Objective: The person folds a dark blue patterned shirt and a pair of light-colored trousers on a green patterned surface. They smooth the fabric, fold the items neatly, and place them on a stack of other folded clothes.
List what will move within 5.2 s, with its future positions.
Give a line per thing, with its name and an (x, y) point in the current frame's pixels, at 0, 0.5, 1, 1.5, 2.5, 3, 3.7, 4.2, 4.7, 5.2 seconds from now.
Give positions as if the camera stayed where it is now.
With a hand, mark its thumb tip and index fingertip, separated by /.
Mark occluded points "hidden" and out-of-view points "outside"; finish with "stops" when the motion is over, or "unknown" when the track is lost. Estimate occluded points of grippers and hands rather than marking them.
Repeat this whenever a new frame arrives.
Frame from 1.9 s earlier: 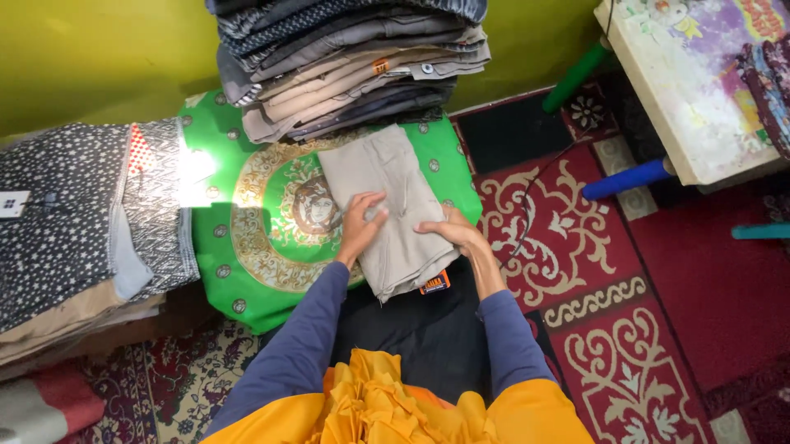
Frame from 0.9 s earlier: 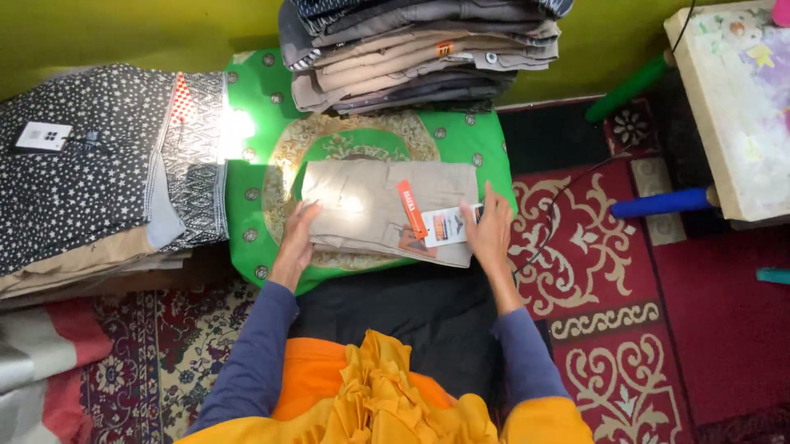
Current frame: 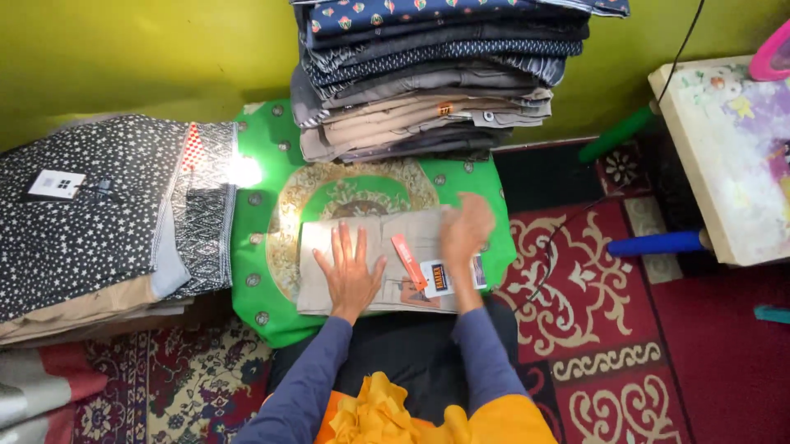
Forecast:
left hand: (385, 257)/(362, 227) (376, 250)/(358, 223) (347, 218)/(331, 216) (382, 250)/(358, 223) (388, 293)/(387, 280) (428, 276)/(411, 257) (374, 255)/(366, 259) (343, 307)/(336, 286) (338, 309)/(328, 311) (285, 275)/(291, 260)
right hand: (442, 210)/(454, 200) (410, 228)/(425, 204) (412, 230)/(426, 203) (413, 228)/(426, 202) (464, 252)/(479, 233) (456, 237)/(455, 221) (399, 255)/(402, 236) (389, 229)/(386, 216) (368, 245)/(372, 215) (396, 248)/(397, 213)

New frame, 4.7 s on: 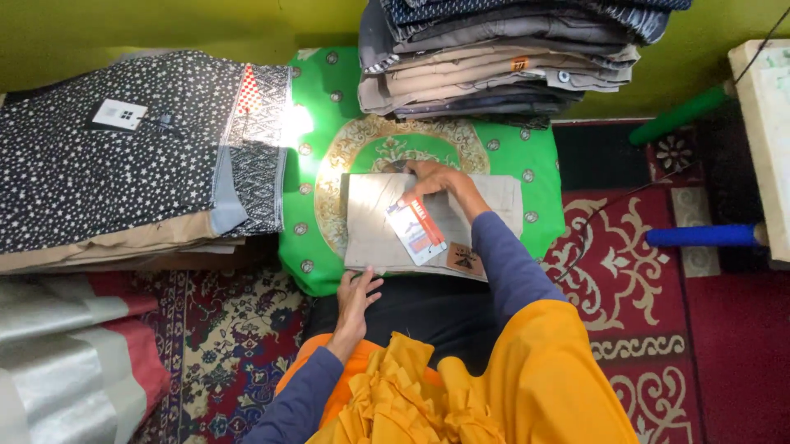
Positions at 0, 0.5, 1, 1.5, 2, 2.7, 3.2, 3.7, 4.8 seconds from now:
light beige folded trousers with tags: (430, 224) (426, 212) (432, 212) (410, 212) (411, 212) (414, 213) (414, 206) (414, 208) (449, 207)
left hand: (371, 266)/(359, 270) (326, 225)/(331, 213) (369, 221)/(360, 209) (384, 214)/(383, 187) (399, 216)/(385, 184) (383, 212)/(380, 202) (389, 214)/(377, 188) (391, 212)/(362, 190) (331, 196)/(364, 184)
right hand: (404, 207)/(408, 179) (443, 202)/(443, 170) (474, 220)/(470, 223) (462, 209)/(471, 199) (461, 204)/(484, 175) (474, 214)/(497, 200) (479, 201)/(489, 181) (475, 215)/(503, 193) (517, 246)/(530, 231)

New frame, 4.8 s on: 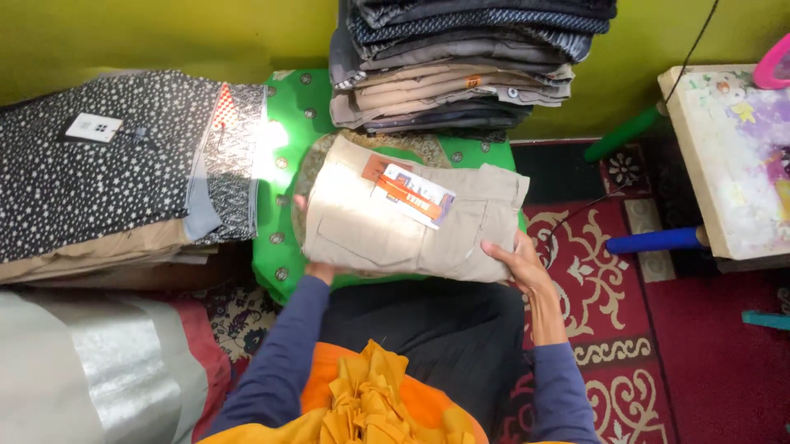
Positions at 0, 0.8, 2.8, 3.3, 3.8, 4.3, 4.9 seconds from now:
light beige folded trousers with tags: (413, 212) outside outside outside outside outside outside
left hand: (300, 207)/(333, 195) outside outside outside (465, 1)/outside outside outside
right hand: (476, 244)/(487, 230) outside unknown

